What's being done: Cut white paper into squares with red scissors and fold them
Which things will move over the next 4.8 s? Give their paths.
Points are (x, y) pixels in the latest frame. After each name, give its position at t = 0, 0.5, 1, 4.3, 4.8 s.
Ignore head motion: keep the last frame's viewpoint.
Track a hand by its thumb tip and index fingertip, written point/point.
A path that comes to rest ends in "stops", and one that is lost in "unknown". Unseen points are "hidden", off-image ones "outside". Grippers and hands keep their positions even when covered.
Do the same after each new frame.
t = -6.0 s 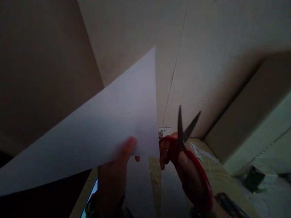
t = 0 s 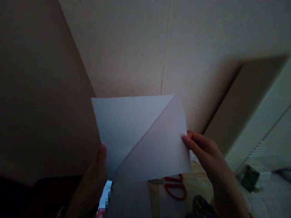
white paper sheet: (143, 137) (144, 135) (146, 139) (164, 156) (152, 176)
right hand: (180, 136)/(184, 148) (181, 137)/(187, 150) (184, 138)/(187, 151) (187, 145)/(186, 139) (184, 143)/(182, 133)

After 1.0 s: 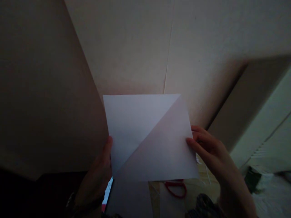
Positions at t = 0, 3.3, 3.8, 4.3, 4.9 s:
white paper sheet: (148, 136) (166, 153) (154, 172) (166, 178) (167, 177)
right hand: (186, 136)/(189, 149) (188, 143)/(188, 138) (186, 141)/(184, 132) (167, 140)/(165, 133) (174, 142)/(170, 135)

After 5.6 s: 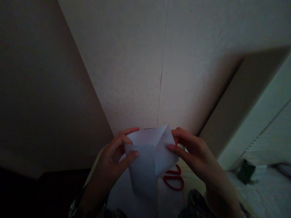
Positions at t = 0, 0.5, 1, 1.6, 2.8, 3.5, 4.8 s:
white paper sheet: (150, 159) (150, 159) (148, 159) (146, 161) (176, 135) (169, 136) (151, 158)
left hand: (138, 150)/(131, 154) (139, 147)/(131, 151) (140, 150)/(134, 153) (145, 149)/(140, 154) (148, 162)/(149, 148) (142, 149)/(140, 155) (137, 152)/(140, 152)
right hand: (166, 144)/(162, 141) (165, 144)/(162, 141) (164, 144)/(160, 140) (161, 147)/(159, 145) (191, 124)/(191, 125) (187, 126)/(185, 128) (161, 151)/(163, 152)

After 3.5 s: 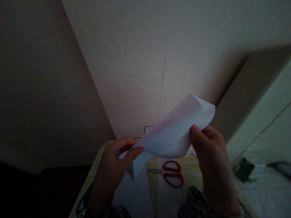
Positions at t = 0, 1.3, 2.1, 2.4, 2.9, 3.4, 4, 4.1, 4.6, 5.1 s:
white paper sheet: (170, 133) (152, 155) (148, 147) (154, 140) (155, 164) (155, 165) (152, 160) (148, 152) (154, 156) (155, 158)
left hand: (143, 146)/(141, 152) (138, 149)/(141, 149) (114, 137)/(109, 133) (117, 141)/(110, 140) (112, 139)/(108, 143) (116, 133)/(116, 134) (151, 156)/(149, 146) (147, 148)/(142, 140) (153, 147)/(146, 143) (153, 148)/(146, 146)
right hand: (189, 123)/(186, 125) (163, 147)/(165, 149) (180, 138)/(180, 145) (186, 133)/(186, 133) (189, 132)/(187, 137) (192, 136)/(190, 146) (186, 138)/(177, 123) (190, 135)/(184, 118) (172, 135)/(175, 147) (174, 135)/(181, 154)

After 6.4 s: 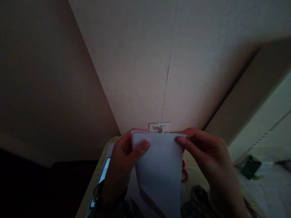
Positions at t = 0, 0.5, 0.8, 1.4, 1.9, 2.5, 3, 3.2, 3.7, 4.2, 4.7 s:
white paper sheet: (160, 171) (160, 174) (163, 175) (163, 172) (161, 178) (175, 176) (193, 158) (187, 143) (143, 139) (157, 141) (157, 152)
left hand: (151, 140)/(147, 138) (143, 134)/(142, 138) (138, 133)/(140, 138) (141, 136)/(140, 141) (153, 142)/(160, 143) (167, 149)/(169, 159) (160, 153)/(163, 160) (148, 143)/(151, 146) (130, 139)/(134, 148) (133, 133)/(131, 130) (138, 136)/(140, 134)
right hand: (174, 137)/(175, 147) (175, 140)/(178, 150) (176, 139)/(179, 149) (178, 133)/(177, 139) (166, 141)/(166, 138) (184, 133)/(184, 139) (232, 122)/(236, 123) (233, 129)/(238, 131) (175, 133)/(169, 126) (172, 129)/(173, 135) (168, 136)/(171, 146)

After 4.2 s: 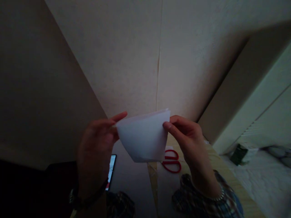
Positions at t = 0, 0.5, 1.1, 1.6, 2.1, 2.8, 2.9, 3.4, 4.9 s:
white paper sheet: (145, 136) (146, 148) (147, 152) (145, 159) (149, 153) (152, 148) (153, 145) (149, 150) (145, 143)
left hand: (119, 130)/(116, 126) (125, 133)/(129, 131) (132, 132)/(127, 132) (124, 130)/(125, 130) (135, 134)/(135, 136) (143, 144)/(146, 146) (142, 143)/(144, 144) (140, 142)/(145, 146) (130, 134)/(129, 131)
right hand: (162, 123)/(162, 129) (157, 131)/(161, 140) (158, 133)/(163, 141) (160, 130)/(166, 141) (169, 122)/(171, 126) (165, 127)/(165, 121) (170, 125)/(169, 127) (152, 136)/(148, 136) (177, 123)/(182, 101)

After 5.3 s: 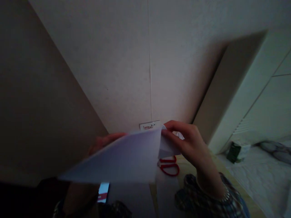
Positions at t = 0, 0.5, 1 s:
white paper sheet: (132, 157) (138, 144) (141, 152)
right hand: (161, 129)/(159, 136) (153, 137)/(160, 148) (154, 143)/(162, 152)

